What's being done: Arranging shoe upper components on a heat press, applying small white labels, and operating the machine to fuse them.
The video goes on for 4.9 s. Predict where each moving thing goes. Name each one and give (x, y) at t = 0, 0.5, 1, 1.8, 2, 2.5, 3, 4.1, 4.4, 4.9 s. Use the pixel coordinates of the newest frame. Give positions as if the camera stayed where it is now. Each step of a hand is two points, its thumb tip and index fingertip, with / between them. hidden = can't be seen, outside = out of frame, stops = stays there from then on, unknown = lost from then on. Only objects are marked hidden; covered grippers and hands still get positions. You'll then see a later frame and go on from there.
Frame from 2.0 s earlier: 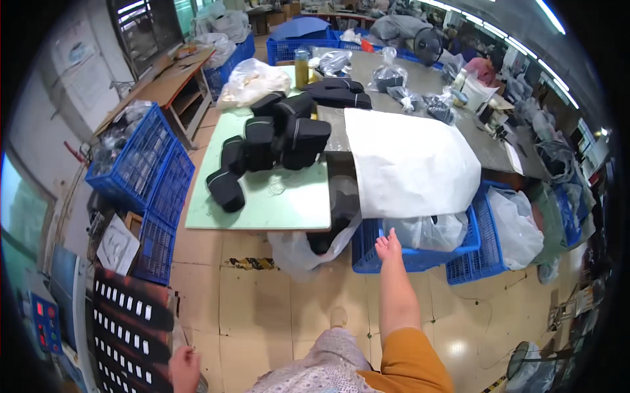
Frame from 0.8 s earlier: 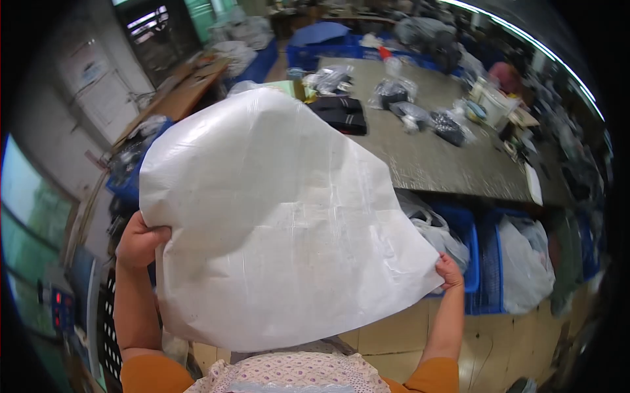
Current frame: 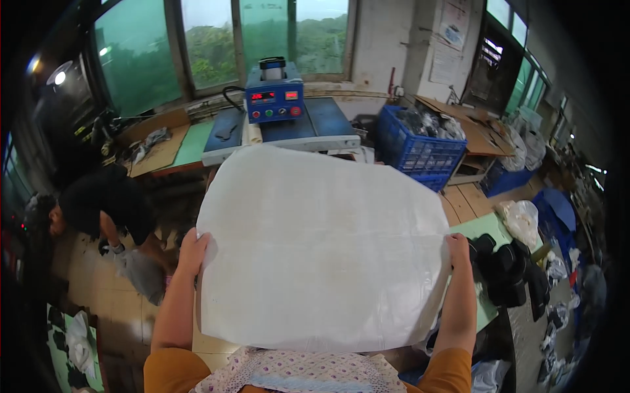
large white cover sheet: (323, 251) (303, 236) (297, 230) (291, 223) (291, 228) (290, 226) (292, 228) (292, 230) (296, 226) (294, 197)
red and black heat press sliding tray: (471, 264) (471, 264) (471, 264) hidden hidden hidden hidden hidden hidden (290, 236)
left hand: (205, 237)/(204, 237) (198, 240)/(198, 240) (197, 247)/(197, 250) (192, 233)/(192, 235) (193, 237)/(192, 239) (192, 232)/(193, 236) (196, 237)/(195, 240) (200, 262)/(203, 264) (204, 256)/(206, 257) (196, 229)/(191, 228)
right hand: (446, 238)/(448, 240) (406, 197)/(407, 198) (386, 198)/(387, 198) (384, 192)/(386, 194) (379, 197)/(382, 199) (379, 195)/(382, 198) (378, 197)/(384, 199) (319, 296)/(321, 294) (316, 289)/(314, 288) (304, 243)/(303, 240)

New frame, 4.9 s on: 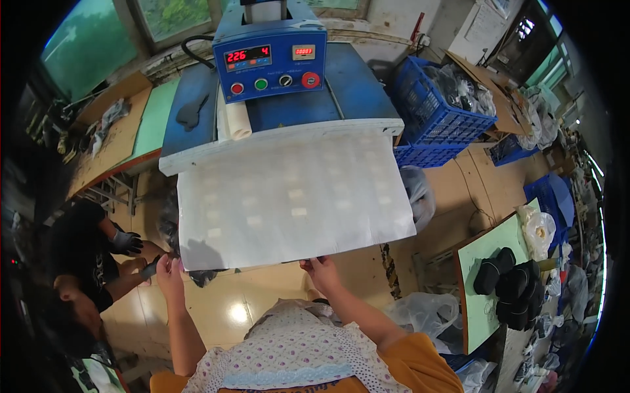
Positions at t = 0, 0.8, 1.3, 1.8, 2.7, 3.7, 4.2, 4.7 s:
large white cover sheet: (293, 192) (288, 163) (297, 160) stops
red and black heat press sliding tray: (295, 261) (279, 186) (275, 184) hidden hidden hidden hidden hidden
stack of black shoe upper pieces: (513, 314) (513, 314) (513, 314) (513, 314) (513, 314) (491, 334) (482, 341) (476, 340)
thin white rubber band: hidden hidden hidden hidden (505, 303) (477, 328) (478, 332) (472, 299)
left hand: (174, 261)/(166, 256) (170, 276)/(162, 273) (185, 273)/(178, 268) (243, 292)/(241, 294) (340, 299)/(334, 295) (481, 335)/(485, 313) (481, 324)/(481, 322) (481, 299)/(479, 296)
right hand: (310, 256)/(308, 252) (288, 181)/(287, 181) (304, 197)/(308, 197) (384, 347)/(384, 347) (509, 329)/(503, 332) (477, 344)/(478, 334) (471, 347)/(465, 338) (466, 347)/(460, 337)

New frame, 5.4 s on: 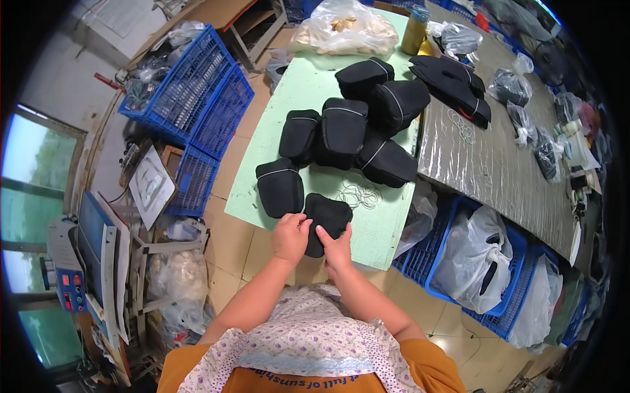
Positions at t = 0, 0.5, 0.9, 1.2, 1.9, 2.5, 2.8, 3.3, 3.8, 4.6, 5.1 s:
large white cover sheet: hidden hidden hidden hidden (126, 284) (126, 284) (128, 297) (143, 316) (142, 334) (131, 324) (186, 282)
red and black heat press sliding tray: hidden hidden hidden hidden hidden (102, 320) (103, 337) (144, 377) outside stops
left hand: (308, 222)/(302, 220) (314, 224)/(305, 220) (315, 223)/(304, 213) (316, 220)/(312, 204) (183, 253)/(175, 250) (151, 297)/(145, 294) (171, 315)/(162, 312) (209, 343)/(200, 337) (193, 360)/(196, 351) (134, 358)/(134, 355) (223, 368)/(217, 358)
right hand: (317, 229)/(343, 223) (323, 226)/(343, 223) (324, 223)/(343, 222) (348, 219)/(340, 220) (397, 225)/(393, 223) (200, 251)/(199, 252) (173, 258)/(176, 261) (184, 288)/(184, 286) (154, 299)/(152, 295) (163, 268)/(163, 261) (325, 245)/(320, 228)

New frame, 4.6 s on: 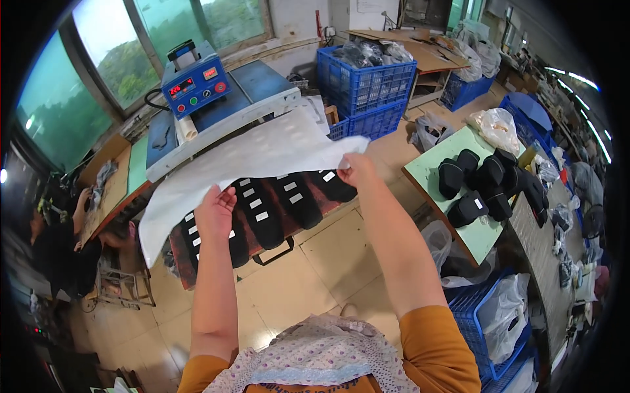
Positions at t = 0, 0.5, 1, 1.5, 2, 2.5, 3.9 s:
large white cover sheet: (251, 162) (401, 166) (543, 239) (537, 275) (527, 290) (529, 269) (529, 269)
left hand: (214, 188)/(218, 186) (385, 246)/(384, 234) (500, 302)/(497, 305) (496, 318)/(494, 323) (504, 316)/(501, 325) (450, 304)/(447, 309) (253, 187)/(246, 189)
right hand: (342, 155)/(342, 153) (493, 198)/(491, 191) (519, 350)/(519, 347) (509, 371)/(510, 368) (515, 369)/(514, 369) (516, 347)/(517, 349) (269, 236)/(262, 217)

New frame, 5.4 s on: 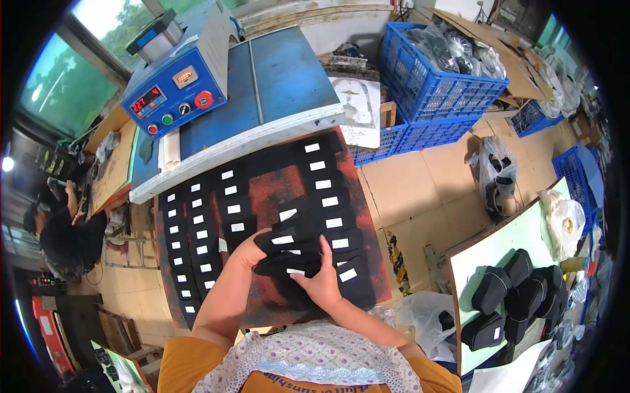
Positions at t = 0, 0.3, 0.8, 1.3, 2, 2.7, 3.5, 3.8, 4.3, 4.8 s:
bunch of black shoe pieces with white labels: (295, 244) (341, 286) (349, 242) (366, 228) (294, 242) (299, 266) (303, 280) (302, 270) (296, 261) (303, 254)
left hand: (283, 241)/(290, 235) (302, 191)/(301, 193) (330, 193)/(328, 193) (334, 175)/(318, 169) (237, 240)/(240, 212) (258, 244)/(279, 241) (261, 275)/(277, 262) (256, 265)/(273, 254) (255, 274)/(273, 250) (283, 280)/(281, 240)
right hand: (293, 275)/(321, 240) (337, 290)/(355, 270) (349, 265)/(366, 244) (380, 235)/(376, 218) (318, 271)/(306, 221) (330, 287)/(328, 247) (330, 293)/(325, 251) (326, 285)/(320, 239) stops

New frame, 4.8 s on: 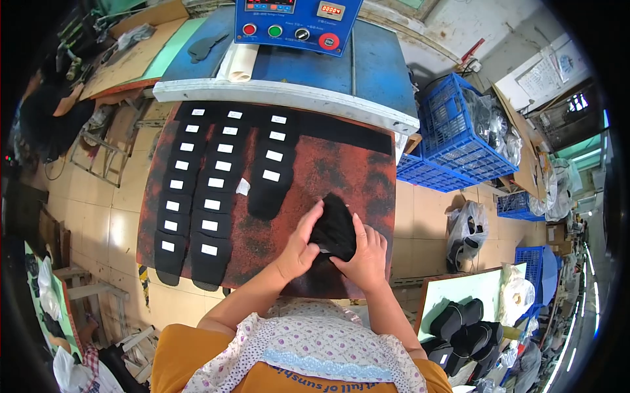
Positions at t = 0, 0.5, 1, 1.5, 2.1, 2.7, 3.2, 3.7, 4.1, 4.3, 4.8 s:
bunch of black shoe pieces with white labels: (333, 229) (340, 235) (354, 241) (399, 324) outside (425, 382) outside outside (395, 368) hidden hidden
thin white rubber band: hidden hidden hidden hidden (425, 351) (445, 366) outside outside hidden hidden hidden
left hand: (315, 247)/(316, 207) (325, 232)/(326, 190) (319, 234)/(322, 196) (400, 316)/(412, 291) (429, 345)/(427, 343) (434, 374)/(434, 372) (413, 380)/(407, 384) (367, 387)/(370, 388) (386, 369)/(386, 367) (384, 359)/(384, 356) (286, 165)/(281, 159)
right hand: (333, 262)/(355, 217) (330, 260)/(358, 216) (348, 253)/(391, 218) (395, 330)/(402, 315) outside/(400, 391) (418, 388)/(430, 377) outside outside (389, 374)/(385, 375) (395, 387)/(392, 385) (392, 316)/(403, 311)

